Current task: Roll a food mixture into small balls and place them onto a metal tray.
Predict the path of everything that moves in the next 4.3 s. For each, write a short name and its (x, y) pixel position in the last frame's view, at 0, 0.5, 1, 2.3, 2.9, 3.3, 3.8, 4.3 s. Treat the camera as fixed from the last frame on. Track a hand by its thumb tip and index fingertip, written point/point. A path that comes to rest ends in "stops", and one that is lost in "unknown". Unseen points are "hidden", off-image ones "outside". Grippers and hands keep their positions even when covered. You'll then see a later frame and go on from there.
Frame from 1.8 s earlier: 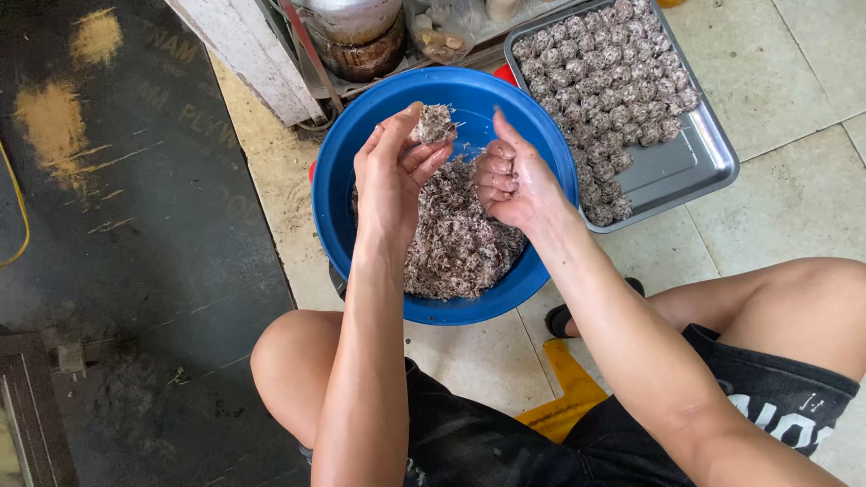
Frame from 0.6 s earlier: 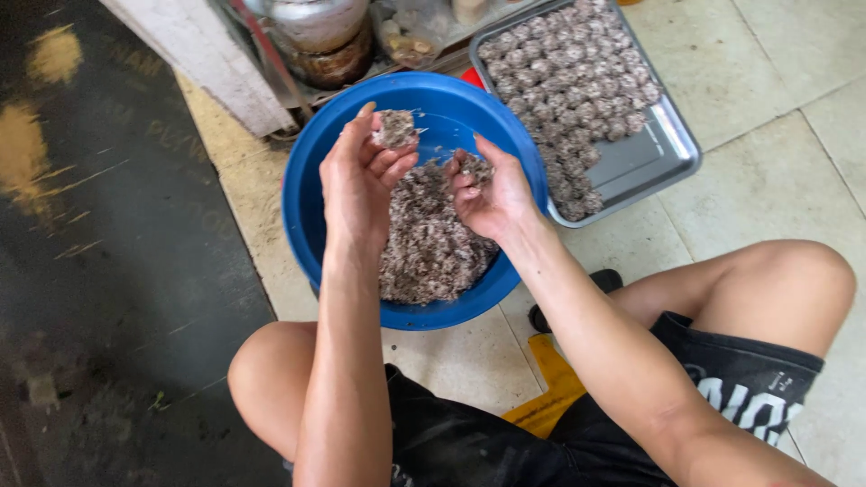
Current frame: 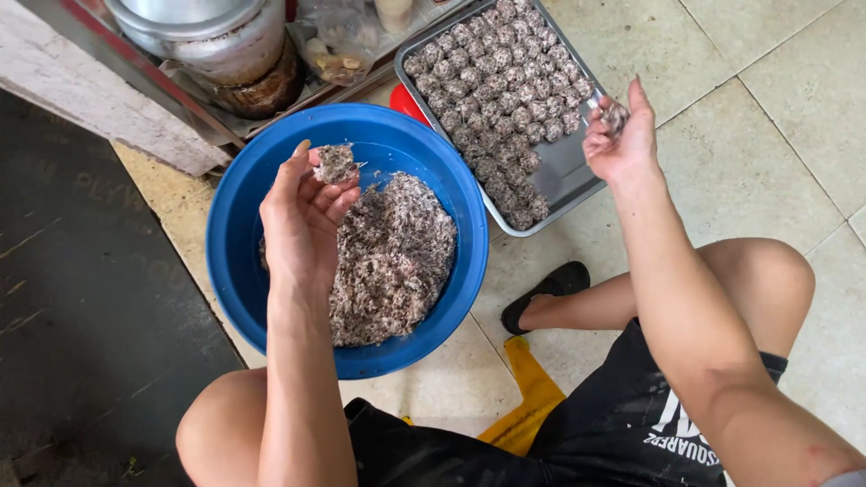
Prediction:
small ball of meat mixture: (613, 118) (582, 119) stops
small lump of meat mixture: (334, 164) (345, 161) (284, 213) (254, 314) hidden hidden hidden hidden
large handful of meat mixture: hidden hidden hidden hidden (318, 217) (338, 208) (329, 220) (262, 230)
left hand: (293, 154)/(313, 146) (306, 149)/(324, 144) (263, 167)/(279, 167) (222, 289)/(253, 284) (209, 251)/(245, 250) (208, 213)/(246, 215) (274, 193)/(325, 183) (197, 231)/(234, 203)
right hand: (629, 79)/(605, 102) (588, 108)/(583, 103) (446, 119)/(439, 104) (306, 202)/(354, 216) (319, 248)/(324, 199) (341, 237)/(335, 198) (282, 188)/(311, 181) (391, 259)/(374, 234)

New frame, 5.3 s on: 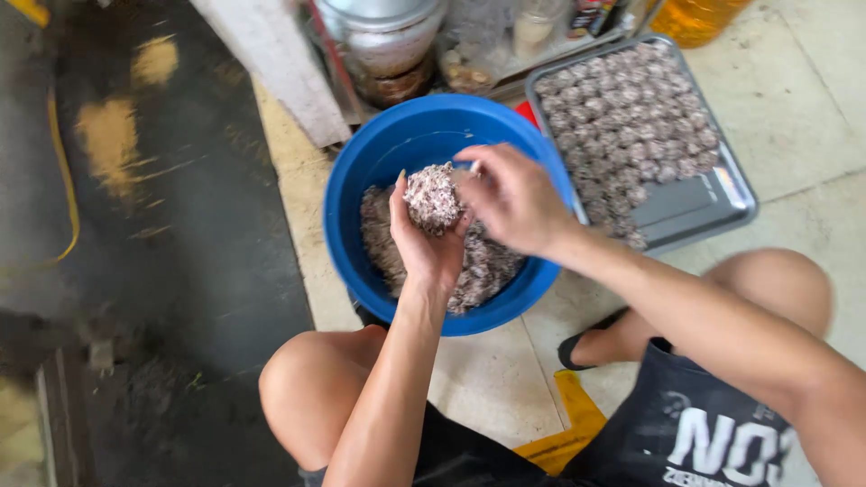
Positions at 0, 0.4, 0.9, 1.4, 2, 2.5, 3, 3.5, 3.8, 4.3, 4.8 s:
small ball of meat mixture: hidden hidden hidden hidden (546, 155) (491, 187) (461, 213) (471, 198) (484, 173) (512, 173) (505, 203)
large handful of meat mixture: (433, 198) (482, 205) (493, 207) (491, 196) (472, 190) (412, 177) (399, 163) (415, 173) (439, 196) (438, 194) (412, 176)
left hand: (395, 181)/(426, 169) (456, 179)/(471, 158) (467, 177)/(486, 163) (460, 173)/(481, 159) (444, 171)/(463, 153) (371, 163)/(389, 136) (355, 151)/(372, 121) (380, 148)/(406, 132) (399, 147)/(446, 162) (402, 149)/(443, 160) (364, 145)/(405, 145)
right hand: (460, 183)/(461, 161) (492, 157)/(489, 173) (486, 161)/(487, 162) (511, 143)/(501, 155) (534, 116)/(507, 133) (489, 137)/(490, 167) (478, 184)/(462, 189) (484, 137)/(467, 166) (453, 157)/(451, 142) (496, 125)/(491, 126) (513, 139)/(513, 177)

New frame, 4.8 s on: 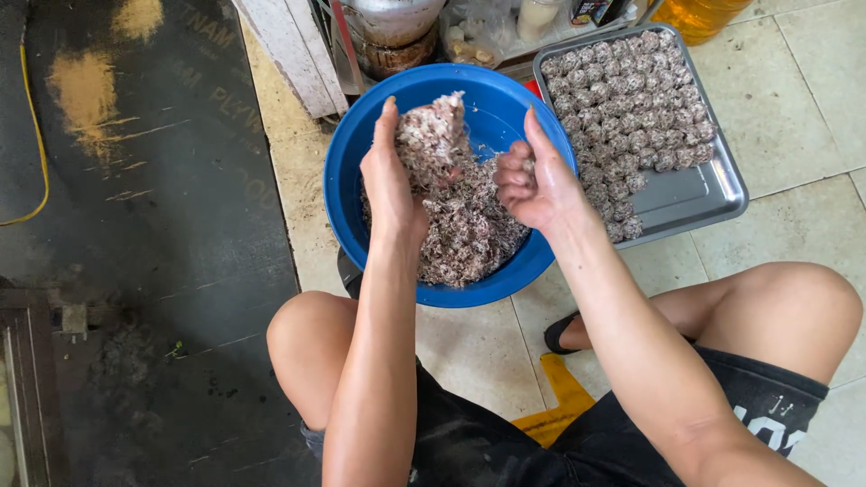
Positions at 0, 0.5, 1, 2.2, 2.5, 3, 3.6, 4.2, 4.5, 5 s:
small ball of meat mixture: (529, 170) (517, 175) (501, 163) (742, 134) (723, 138) (715, 143) stops
large handful of meat mixture: (432, 141) (422, 135) (423, 132) (447, 136) (454, 133) (454, 138) (458, 164) (464, 156) stops
left hand: (387, 104)/(427, 109) (376, 100)/(417, 99) (376, 101)/(415, 97) (417, 93)/(443, 92) (425, 92)/(448, 87) (426, 96)/(441, 84) (432, 126)/(455, 117) (434, 122)/(460, 119) (438, 117)/(465, 117) (455, 129)/(466, 129)
right hand: (530, 114)/(527, 152) (522, 140)/(505, 156) (508, 152)/(496, 161) (703, 157)/(710, 133) (692, 161)/(700, 138) (702, 147)/(708, 138) (444, 126)/(472, 138) (485, 88)/(470, 88) (483, 99)/(464, 119) (473, 109)/(464, 114)

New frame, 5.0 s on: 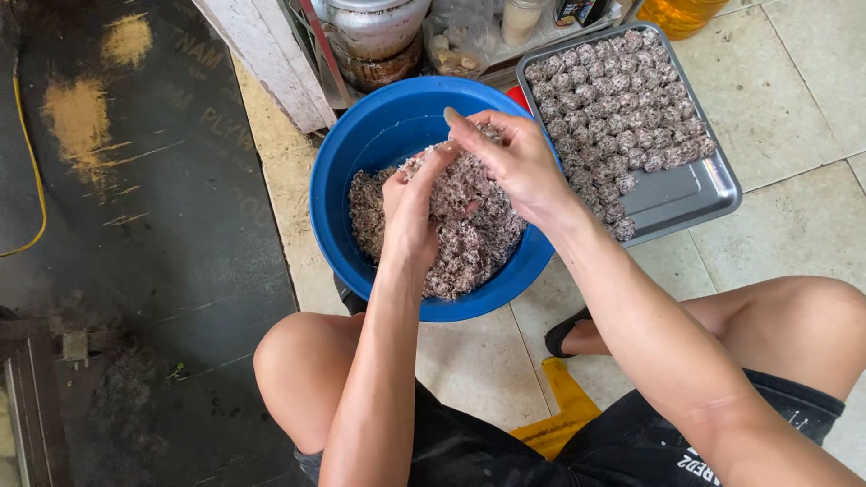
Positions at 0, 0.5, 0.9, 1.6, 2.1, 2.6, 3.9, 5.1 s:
small ball of meat mixture: (490, 137) (505, 169) (494, 183) (477, 177) (504, 184) (652, 184) hidden hidden
small ball of meat mixture: hidden hidden hidden hidden hidden hidden (446, 145) (468, 127)
large handful of meat mixture: (453, 181) (428, 167) (426, 167) (422, 167) (428, 166) (441, 163) (427, 180) (435, 171)
left hand: (440, 150)/(452, 148) (409, 139)/(423, 135) (406, 136)/(421, 132) (398, 139)/(415, 131) (404, 133)/(419, 128) (426, 126)/(440, 126) (403, 143)/(428, 135) (408, 144)/(425, 133)
right hand: (456, 130)/(449, 135) (501, 131)/(496, 148) (508, 136)/(491, 163) (490, 139)/(481, 139) (519, 139)/(497, 163) (661, 155)/(647, 171) (407, 138)/(435, 151) (427, 119)/(442, 125)

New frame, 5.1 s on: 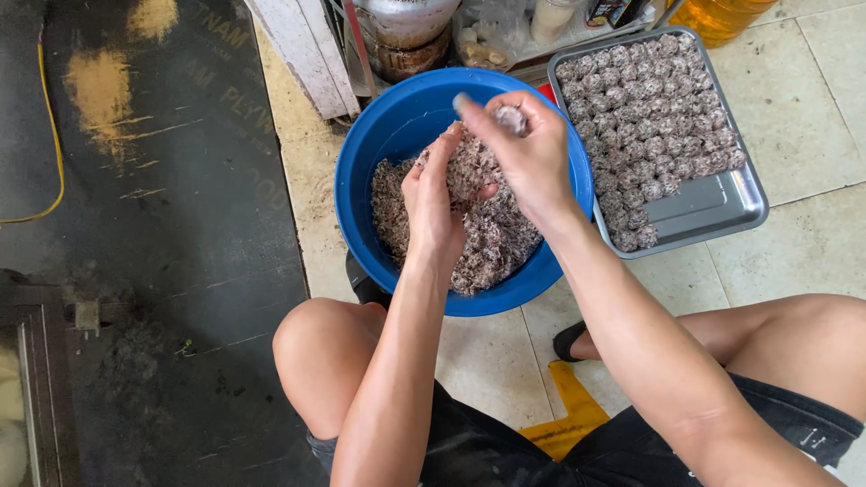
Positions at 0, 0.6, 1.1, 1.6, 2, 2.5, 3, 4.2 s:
small ball of meat mixture: (509, 122) (528, 170) (518, 174) (535, 160) (534, 174) (532, 188) (506, 173) (549, 166)
large handful of meat mixture: (468, 165) (445, 154) (445, 156) (472, 166) (460, 165) (450, 158) (442, 161) (456, 160)
left hand: (444, 135)/(460, 126) (421, 124)/(438, 118) (423, 125)/(439, 117) (446, 122)/(473, 132) (442, 126)/(463, 134) (423, 120)/(444, 121) (413, 121)/(434, 131) (434, 123)/(455, 123)
right hand: (469, 110)/(480, 118) (530, 121)/(520, 135) (527, 142)/(508, 148) (507, 128)/(487, 136) (515, 128)/(510, 130) (515, 140)/(510, 146) (513, 145)/(502, 150) (583, 141)/(556, 145)

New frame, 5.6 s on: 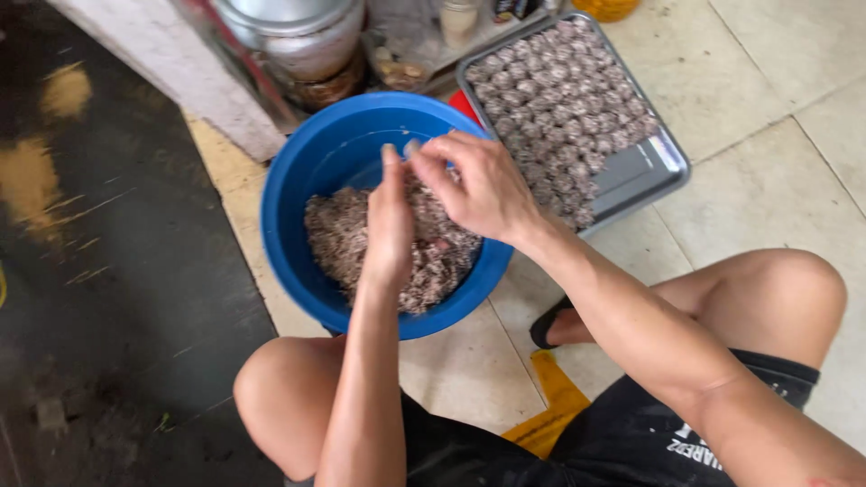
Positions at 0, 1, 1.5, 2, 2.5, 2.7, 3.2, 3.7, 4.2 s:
small ball of meat mixture: hidden (460, 162) (438, 193) (443, 203) (418, 223) (429, 222) (426, 202) (439, 208) (450, 202)
large handful of meat mixture: (425, 206) (390, 202) (378, 192) (370, 189) (339, 178) stops
left hand: (385, 150)/(438, 165) (364, 163)/(392, 167) (347, 155)/(376, 160) (332, 158)/(365, 154) (288, 166)/(321, 144) (287, 164)/(321, 143) (282, 165)/(316, 148) (287, 163)/(322, 150) (289, 161)/(323, 149)
right hand: (420, 154)/(413, 158) (451, 114)/(449, 145) (439, 151)/(443, 174) (448, 158)/(447, 187) (403, 195)/(393, 192) (416, 183)/(407, 184) (443, 168)/(411, 181) (430, 161)/(434, 194) (450, 163)/(452, 191)

